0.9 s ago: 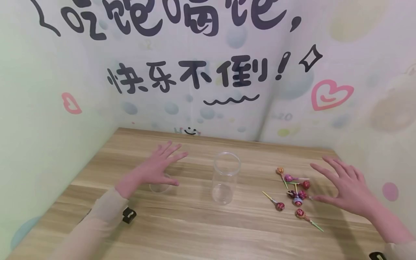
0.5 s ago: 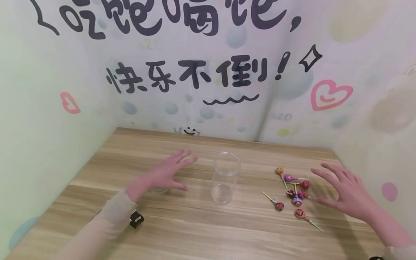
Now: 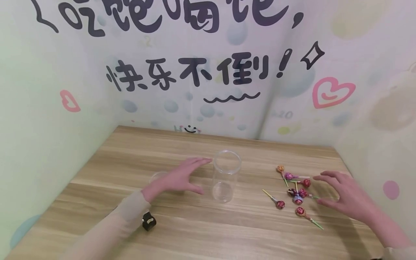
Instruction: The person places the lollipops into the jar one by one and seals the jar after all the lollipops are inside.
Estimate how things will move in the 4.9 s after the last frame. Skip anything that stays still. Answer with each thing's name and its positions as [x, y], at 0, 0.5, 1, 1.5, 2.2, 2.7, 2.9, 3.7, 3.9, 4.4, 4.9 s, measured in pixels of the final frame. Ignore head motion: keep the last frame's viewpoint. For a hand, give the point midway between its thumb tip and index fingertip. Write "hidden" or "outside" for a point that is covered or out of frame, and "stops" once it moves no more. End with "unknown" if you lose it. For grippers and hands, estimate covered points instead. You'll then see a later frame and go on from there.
red-pink wrapped lollipop: [305, 194] [305, 194] [305, 194] [305, 194] [305, 194] [306, 184] [300, 174] [262, 145] [250, 142] [236, 150] [227, 159]
left hand: [207, 176] [215, 183] [219, 184] stops
right hand: [314, 190] [312, 193] [310, 196] [307, 196] [307, 196] [309, 186] [303, 176] [266, 147] [255, 143] [242, 150] [233, 157]

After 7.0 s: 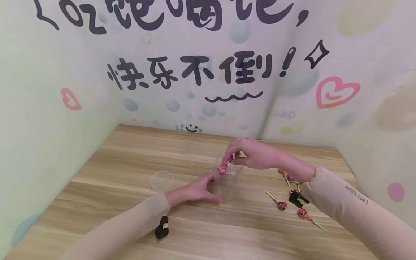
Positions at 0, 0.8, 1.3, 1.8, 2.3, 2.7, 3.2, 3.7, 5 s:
red-pink wrapped lollipop: [224, 169] [220, 182] stops
right hand: [227, 164] [233, 153] [260, 153] [286, 165] [306, 181] [311, 193] [311, 206] [308, 215] [309, 212]

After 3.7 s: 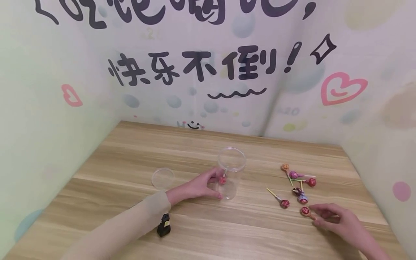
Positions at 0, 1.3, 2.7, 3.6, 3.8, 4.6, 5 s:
red-orange lollipop with green stick: [307, 212] [307, 209] [272, 150] [230, 157] [227, 160] [225, 165] [224, 166]
right hand: [311, 214] [312, 211] [276, 151] [234, 154] [231, 157] [228, 161] [229, 161]

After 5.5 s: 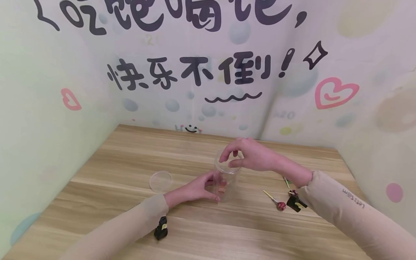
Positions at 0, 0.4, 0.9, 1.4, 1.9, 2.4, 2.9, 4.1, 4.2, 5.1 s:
purple wrapped lollipop: [291, 177] [291, 177] [291, 177] [291, 177] [291, 177] [291, 177] [291, 177] [291, 176] [292, 174] [280, 157]
right hand: [224, 164] [224, 163] [244, 157] [272, 157] [287, 159] [292, 166] [294, 174] [294, 176] [295, 175] [285, 158]

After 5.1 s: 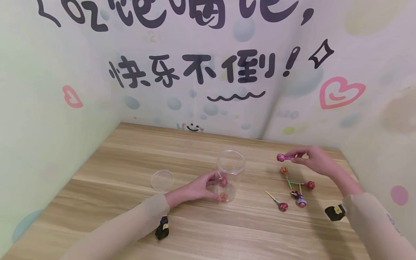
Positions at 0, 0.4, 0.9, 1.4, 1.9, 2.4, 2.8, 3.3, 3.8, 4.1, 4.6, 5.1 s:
purple wrapped lollipop: [283, 157] [268, 146] [241, 147] [229, 156] [226, 160] [226, 161] [226, 162] [225, 163] [224, 163] [224, 164] [220, 185] [220, 185]
right hand: [288, 158] [273, 147] [248, 148] [234, 155] [232, 158] [232, 159] [231, 159] [229, 161] [229, 161] [229, 162] [225, 161] [242, 148]

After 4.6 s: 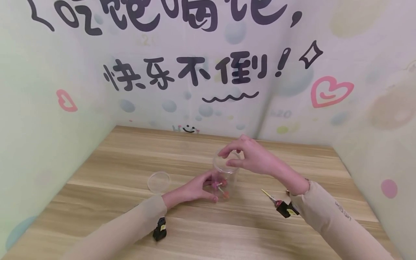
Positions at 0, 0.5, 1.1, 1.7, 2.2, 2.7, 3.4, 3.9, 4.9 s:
dark red lollipop with yellow stick: [276, 203] [276, 203] [276, 203] [276, 203] [276, 203] [276, 203] [277, 203] [275, 205] [268, 201]
right hand: [221, 160] [238, 147] [277, 156] [278, 179] [279, 196] [278, 194] [272, 196] [271, 202] [269, 203]

